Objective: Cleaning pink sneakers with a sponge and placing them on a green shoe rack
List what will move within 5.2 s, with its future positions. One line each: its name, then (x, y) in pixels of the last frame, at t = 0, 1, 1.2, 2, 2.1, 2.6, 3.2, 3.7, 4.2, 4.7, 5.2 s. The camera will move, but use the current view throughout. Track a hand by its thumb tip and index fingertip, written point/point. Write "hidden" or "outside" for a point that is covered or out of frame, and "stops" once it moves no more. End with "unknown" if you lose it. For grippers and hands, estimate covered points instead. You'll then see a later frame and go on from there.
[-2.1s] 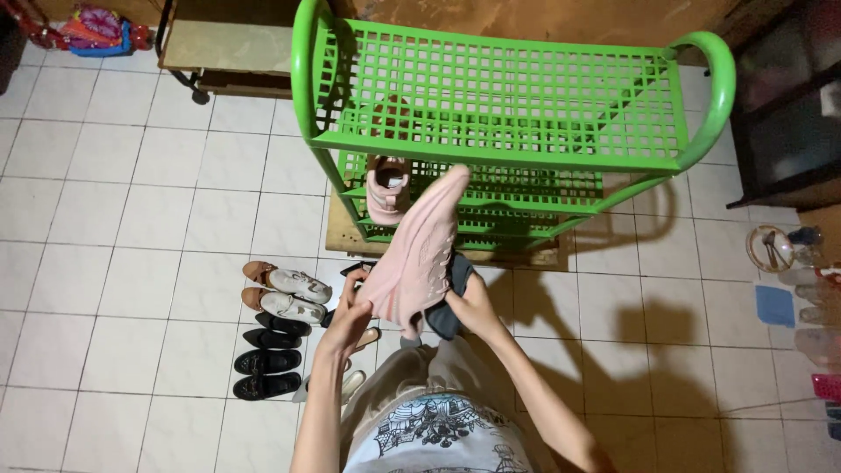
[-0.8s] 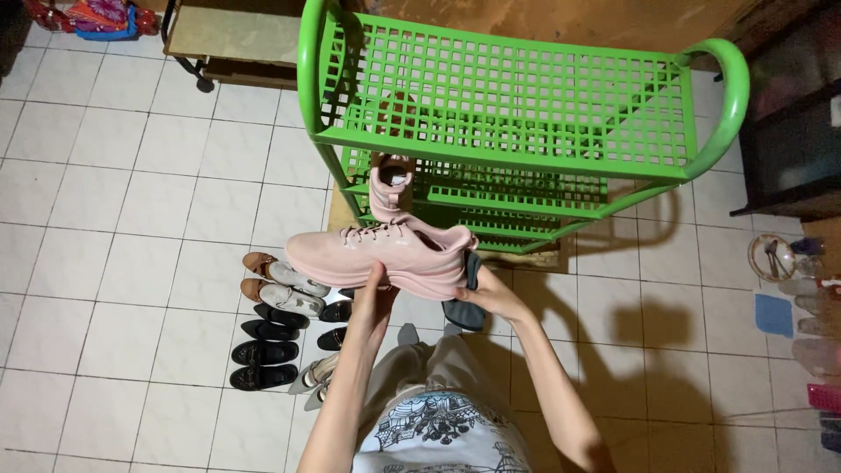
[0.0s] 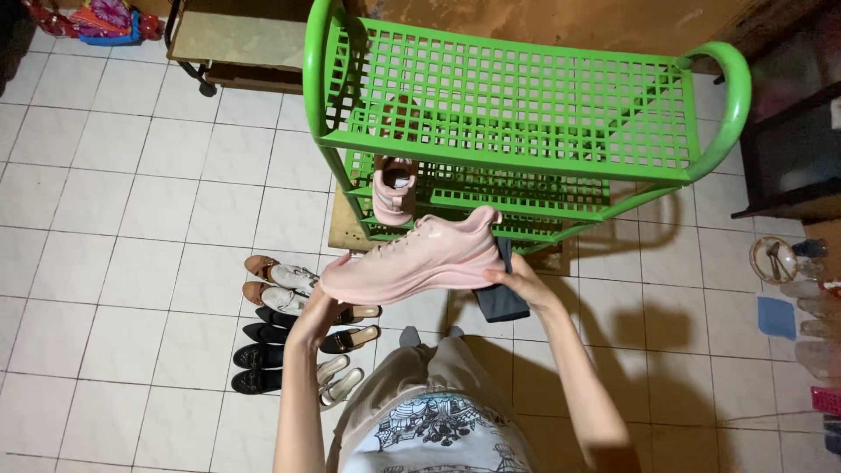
pink sneaker: (418, 259) (436, 273) (435, 267) (420, 276) (420, 276) (417, 277) (421, 266) (436, 263) (456, 253) (485, 271) (489, 270)
dark gray and yellow sponge: (501, 289) (505, 262) (500, 251) (449, 238) (454, 235) (438, 249) (450, 235) (473, 226) (487, 243) (533, 222) (532, 242)
left hand: (339, 270)/(350, 256) (419, 335)/(410, 271) (425, 329)/(405, 267) (427, 328)/(402, 265) (427, 328)/(403, 267) (423, 323)/(400, 264) (430, 319)/(405, 259) (445, 317)/(419, 261) (472, 312)/(437, 255) (496, 328)/(458, 271) (503, 327)/(463, 271)
right hand: (487, 275)/(479, 253) (497, 253)/(488, 232) (507, 224)/(494, 214) (434, 268)/(425, 239) (442, 263)/(433, 232) (424, 284)/(411, 260) (438, 270)/(427, 238) (470, 238)/(461, 204) (476, 279)/(468, 241) (538, 214)/(529, 189) (521, 267)/(526, 226)

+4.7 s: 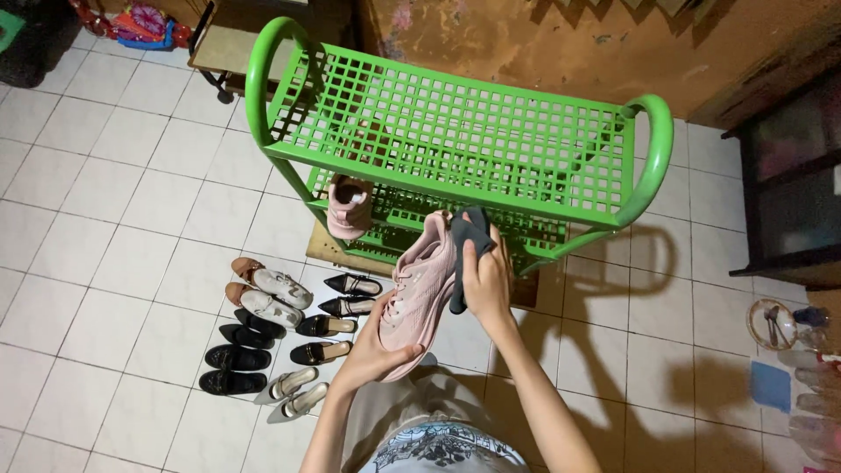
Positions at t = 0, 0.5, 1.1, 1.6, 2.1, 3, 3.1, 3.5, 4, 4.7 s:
pink sneaker: (420, 292) (425, 292) (428, 307) (418, 317) (422, 284) (399, 275) (398, 273) (397, 273) (373, 259) (349, 269)
dark gray and yellow sponge: (468, 250) (464, 269) (485, 267) (482, 284) (460, 296) (436, 292) (434, 290) (416, 266) (387, 263) (393, 278)
left hand: (419, 348)/(397, 289) (427, 349)/(402, 289) (412, 372)/(398, 306) (395, 370)/(387, 309) (435, 289)/(425, 279) (414, 273)/(413, 279) (405, 271)/(408, 281) (396, 275)/(410, 274) (369, 264)/(385, 265) (362, 268)/(373, 279)
right hand: (471, 243)/(468, 218) (451, 291)/(461, 253) (474, 239)/(466, 252) (463, 305)/(459, 276) (440, 319)/(454, 281) (430, 324)/(431, 278) (424, 316)/(426, 274) (396, 281)/(399, 247) (374, 280)/(375, 244) (392, 254)/(401, 249)

